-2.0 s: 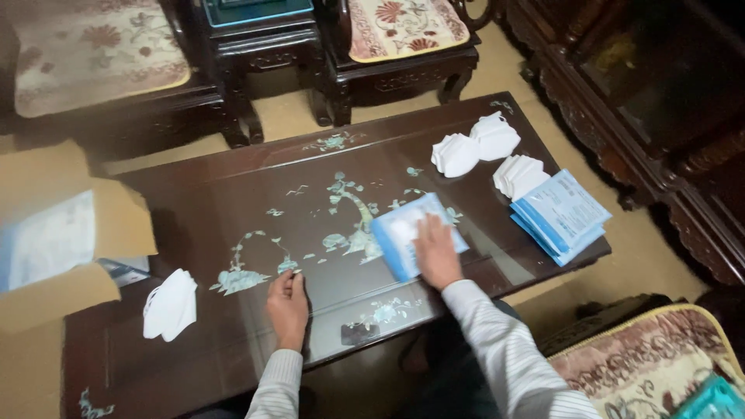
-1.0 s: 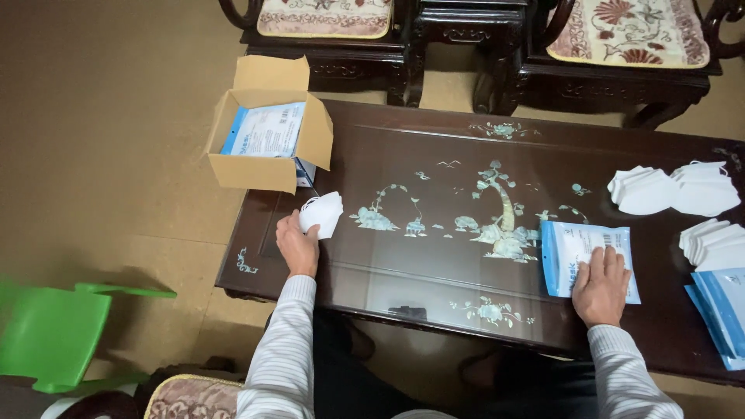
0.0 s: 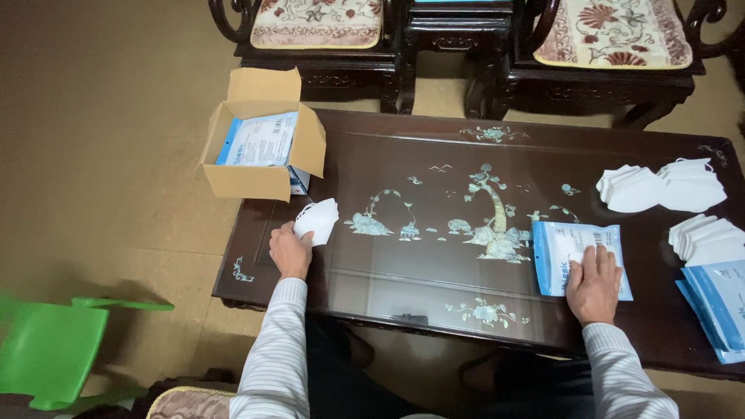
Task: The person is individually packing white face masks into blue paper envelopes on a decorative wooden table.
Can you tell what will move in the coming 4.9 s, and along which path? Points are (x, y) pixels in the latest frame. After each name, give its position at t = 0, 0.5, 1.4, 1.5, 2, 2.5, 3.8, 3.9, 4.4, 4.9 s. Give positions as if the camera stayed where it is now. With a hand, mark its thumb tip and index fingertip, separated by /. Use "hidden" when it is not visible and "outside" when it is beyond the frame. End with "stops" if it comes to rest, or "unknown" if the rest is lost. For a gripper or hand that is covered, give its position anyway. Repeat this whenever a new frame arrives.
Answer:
blue and white mask envelope: (581, 261) (581, 261) (581, 261) (581, 261) (581, 261) (581, 261) (575, 257) (555, 255) (478, 252) (479, 249)
white folded face mask: (317, 220) (317, 219) (374, 221) (420, 237) (447, 233) (443, 242) (448, 254) (460, 259) (439, 254) hidden
left hand: (311, 235)/(291, 223) (311, 234)/(292, 224) (356, 229)/(354, 227) (401, 238)/(398, 233) (444, 242)/(440, 244) (441, 248)/(444, 246) (448, 243)/(445, 244) (462, 249)/(456, 249) (445, 251)/(440, 251) (476, 236)/(463, 243)
right hand: (574, 264)/(589, 247) (574, 264)/(588, 247) (553, 252)/(564, 235) (500, 244)/(497, 234) (458, 244)/(457, 246) (461, 248)/(458, 244) (551, 257)/(555, 256) (541, 257)/(546, 251) (452, 262)/(457, 260) (477, 254)/(492, 229)

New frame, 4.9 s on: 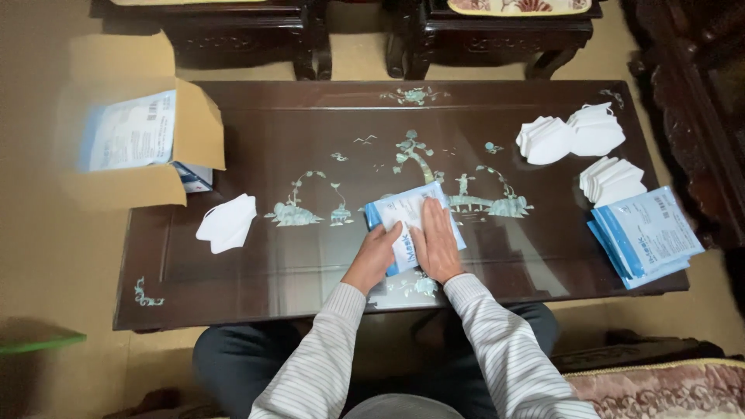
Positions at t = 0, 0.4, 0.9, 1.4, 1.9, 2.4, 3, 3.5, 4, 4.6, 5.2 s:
blue and white mask envelope: (413, 227) (414, 225) (415, 227) (466, 220) (512, 220) stops
white folded face mask: (228, 223) (228, 223) (228, 223) (228, 223) (228, 223) (234, 219) (342, 225) (380, 214) (379, 212) (377, 231) (377, 231)
left hand: (407, 216)/(397, 222) (413, 224)/(401, 222) (408, 223)/(399, 225) (370, 229)/(364, 225) (272, 221)/(269, 216) (226, 232)/(193, 217) (323, 227)/(316, 228) (377, 227)/(375, 228) (379, 232)/(377, 230) (355, 217)/(371, 217) (375, 224)/(372, 223)
right hand: (413, 230)/(424, 202) (412, 232)/(419, 204) (406, 232)/(411, 207) (455, 222)/(468, 199) (508, 219)/(517, 203) (507, 219)/(516, 203) (447, 210)/(430, 207) (385, 228)/(387, 229) (390, 226)/(389, 228) (391, 225)/(395, 219) (474, 223)/(493, 211)

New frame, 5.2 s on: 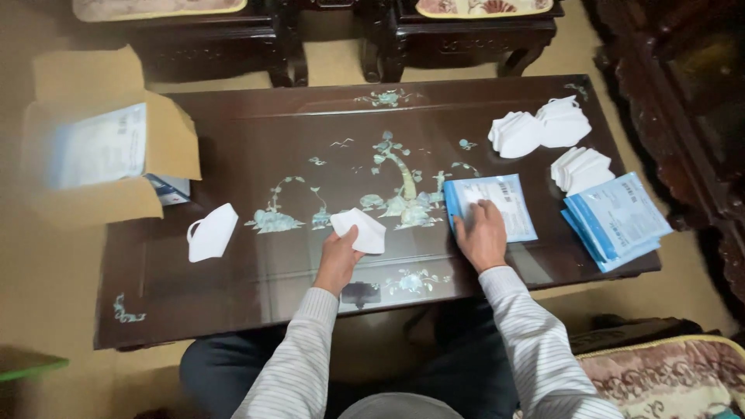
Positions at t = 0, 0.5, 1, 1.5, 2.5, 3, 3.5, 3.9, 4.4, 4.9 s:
blue and white mask envelope: (490, 211) (444, 215) (386, 227) (390, 226) (392, 224) (460, 212) (483, 212) stops
white folded face mask: (360, 230) (382, 237) (351, 233) hidden hidden hidden hidden hidden hidden hidden
white folded face mask: (213, 233) (213, 233) (213, 233) (213, 233) (213, 233) (213, 233) (214, 229) (297, 220) (362, 218) (361, 217)
left hand: (358, 224)/(355, 223) (380, 228)/(376, 228) (355, 231)/(351, 230) (385, 210)/(385, 216) (370, 223)/(365, 233) (337, 230)/(333, 225) (219, 246)/(184, 240) (283, 232)/(277, 228) (363, 231)/(359, 234) (359, 233)/(359, 235)
right hand: (455, 218)/(473, 205) (435, 224)/(438, 221) (364, 242)/(371, 237) (390, 230)/(397, 203) (381, 231)/(385, 206) (455, 218)/(458, 198) (472, 212)/(483, 193) (429, 215)/(436, 202) (366, 227)/(368, 231) (367, 230)/(367, 232)

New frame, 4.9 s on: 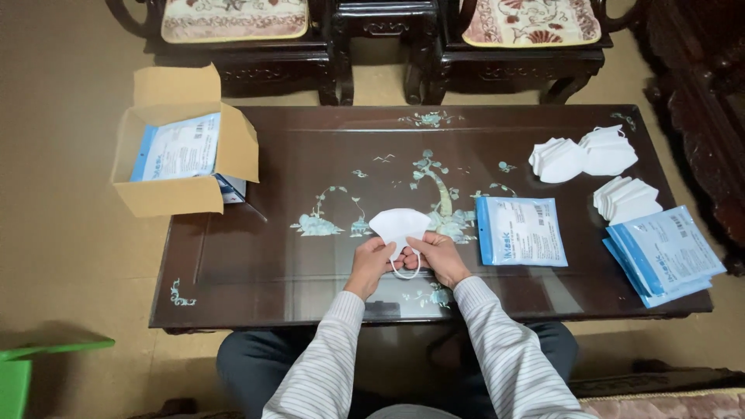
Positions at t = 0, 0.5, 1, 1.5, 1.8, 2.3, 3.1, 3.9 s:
blue and white mask envelope: (520, 232) (520, 232) (521, 230) (517, 230) (456, 233) (420, 240) stops
white folded face mask: (399, 227) (395, 249) (397, 245) (402, 246) (417, 247) hidden hidden hidden
left hand: (396, 242)/(395, 245) (364, 228)/(387, 230) (398, 233)/(390, 233) (399, 238)/(396, 238) (418, 240)/(412, 241) (378, 222)/(395, 230) (424, 220)/(418, 224) (411, 242)/(394, 236)
right hand: (404, 239)/(404, 242) (409, 242)/(412, 235) (482, 227)/(500, 214) (500, 232)/(504, 231) (445, 243)/(449, 243) (415, 243)/(428, 223) (419, 243)/(428, 214) (436, 234)/(440, 216)

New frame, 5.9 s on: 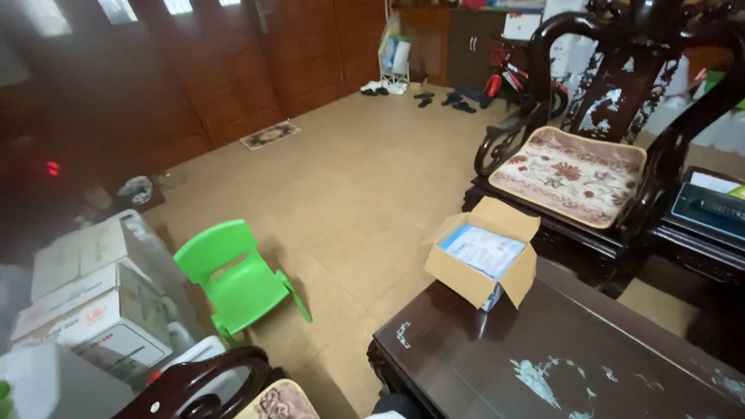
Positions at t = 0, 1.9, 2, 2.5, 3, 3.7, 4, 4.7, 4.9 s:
stack of white face masks: hidden outside outside outside outside (478, 327) stops
white folded face mask: hidden hidden hidden hidden hidden hidden (481, 324) outside outside

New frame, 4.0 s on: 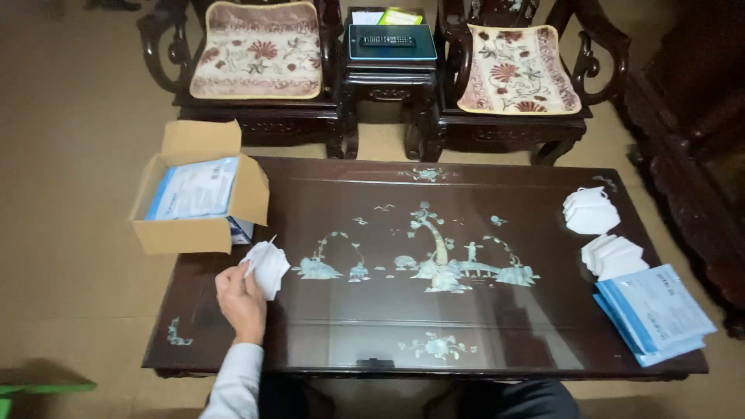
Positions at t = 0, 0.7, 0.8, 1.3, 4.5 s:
white folded face mask: (263, 267) (403, 275) (399, 268) (396, 269) (410, 289)
blue and white mask envelope: (658, 308) (658, 308) (658, 308) (658, 308) (452, 270)
left hand: (254, 269)/(245, 262) (391, 276)/(387, 275) (399, 278)/(395, 279) (395, 284)/(394, 281) (407, 286)/(411, 276)

